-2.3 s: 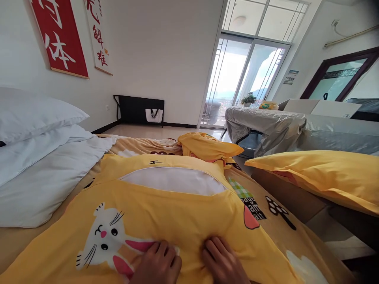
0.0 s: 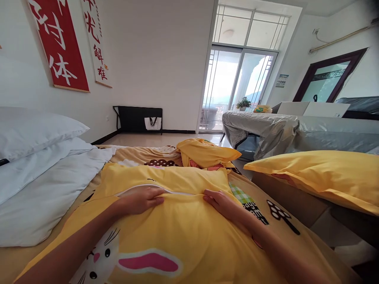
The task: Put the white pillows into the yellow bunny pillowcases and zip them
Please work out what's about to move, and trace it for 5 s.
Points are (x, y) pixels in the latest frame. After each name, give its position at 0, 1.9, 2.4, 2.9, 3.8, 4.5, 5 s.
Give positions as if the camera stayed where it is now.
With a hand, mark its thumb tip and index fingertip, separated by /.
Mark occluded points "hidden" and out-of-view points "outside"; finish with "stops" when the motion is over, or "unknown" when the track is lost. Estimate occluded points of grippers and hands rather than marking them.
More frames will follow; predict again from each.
pillow in yellow bunny pillowcase: (172, 222) (168, 214) (165, 208) (160, 218) (142, 218) (151, 197) (150, 203)
left hand: (164, 199)/(164, 198) (127, 250)/(112, 263) unknown
right hand: (204, 195)/(206, 203) (206, 170)/(213, 178) (183, 174)/(190, 179) unknown

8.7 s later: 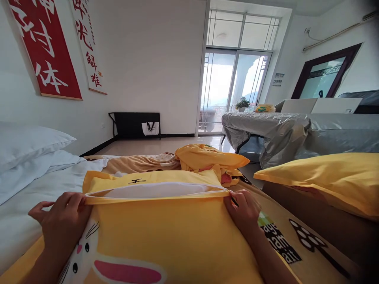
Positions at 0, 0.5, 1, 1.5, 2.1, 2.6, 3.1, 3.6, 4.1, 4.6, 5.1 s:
pillow in yellow bunny pillowcase: (161, 229) (176, 226) (184, 224) (184, 228) (180, 226) (186, 228) (183, 227) (178, 229) (186, 233) (180, 227) (178, 226)
right hand: (227, 192)/(228, 199) (227, 193)/(227, 201) (232, 193)/(231, 203) (230, 194)/(229, 203) (223, 196)/(220, 200) (227, 198)/(223, 204) (227, 198)/(225, 205) (225, 199)/(222, 205) stops

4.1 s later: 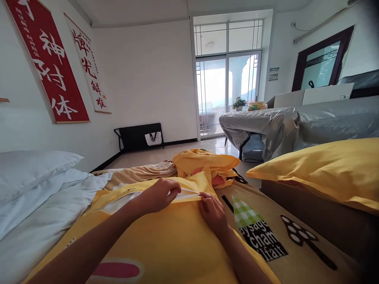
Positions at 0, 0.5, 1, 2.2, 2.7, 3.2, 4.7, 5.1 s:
pillow in yellow bunny pillowcase: (163, 229) (163, 226) (161, 225) (155, 228) (154, 230) (145, 236) (112, 259) (122, 255)
left hand: (174, 191)/(177, 197) (197, 196)/(197, 199) (197, 194)/(197, 198) (178, 193)/(178, 197) (162, 202)/(160, 206) (131, 244)/(129, 255) outside outside
right hand: (202, 199)/(200, 203) (202, 199)/(199, 204) (203, 199)/(199, 203) (187, 200)/(185, 205) (192, 208)/(193, 218) (191, 241)/(196, 251) outside outside

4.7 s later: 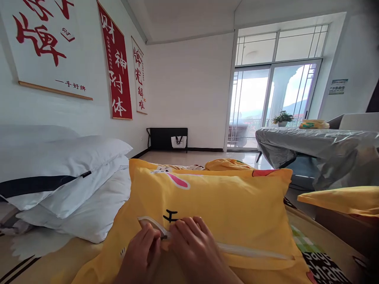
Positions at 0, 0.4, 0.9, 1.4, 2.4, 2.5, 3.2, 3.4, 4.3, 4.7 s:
pillow in yellow bunny pillowcase: (204, 225) (207, 225) (211, 225) (215, 226) (221, 226) (221, 226) (224, 227) (224, 228) (223, 228) (218, 227)
left hand: (157, 236)/(160, 245) (155, 244)/(159, 252) (128, 240)/(130, 246) (130, 243)/(132, 251) (127, 233)/(118, 248) (126, 233)/(117, 248) (129, 239)/(125, 255) (129, 242)/(125, 256) (122, 238)/(114, 253) (116, 248)/(109, 265)
right hand: (176, 237)/(174, 238) (173, 242)/(169, 252) (176, 245)/(173, 261) (175, 248)/(174, 265) (174, 263)/(173, 273) (174, 261)/(173, 273) (178, 259)/(172, 270) (178, 261)/(172, 273) (176, 263)/(172, 273) (150, 260)/(148, 257)

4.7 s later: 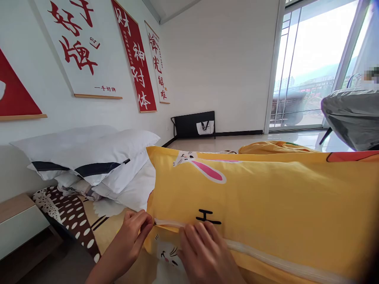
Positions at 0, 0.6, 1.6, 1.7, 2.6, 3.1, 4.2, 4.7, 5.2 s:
pillow in yellow bunny pillowcase: (261, 219) (248, 218) (241, 216) (240, 215) (242, 216) (248, 218) (247, 218) (238, 224) (242, 239)
left hand: (154, 222)/(150, 234) (157, 223)/(154, 235) (157, 227)/(155, 240) (157, 227)/(155, 240) (154, 221)/(157, 230) (170, 179)/(171, 183) (184, 163)/(179, 170) (188, 181)/(184, 186) (222, 182)/(220, 180)
right hand: (183, 238)/(182, 235) (161, 240)/(158, 239) (165, 241)/(159, 240) (167, 239)/(160, 239) (167, 228)/(165, 235) (238, 201)/(235, 203) (351, 188)/(359, 199) (327, 207)/(319, 207) (230, 188)/(230, 182)

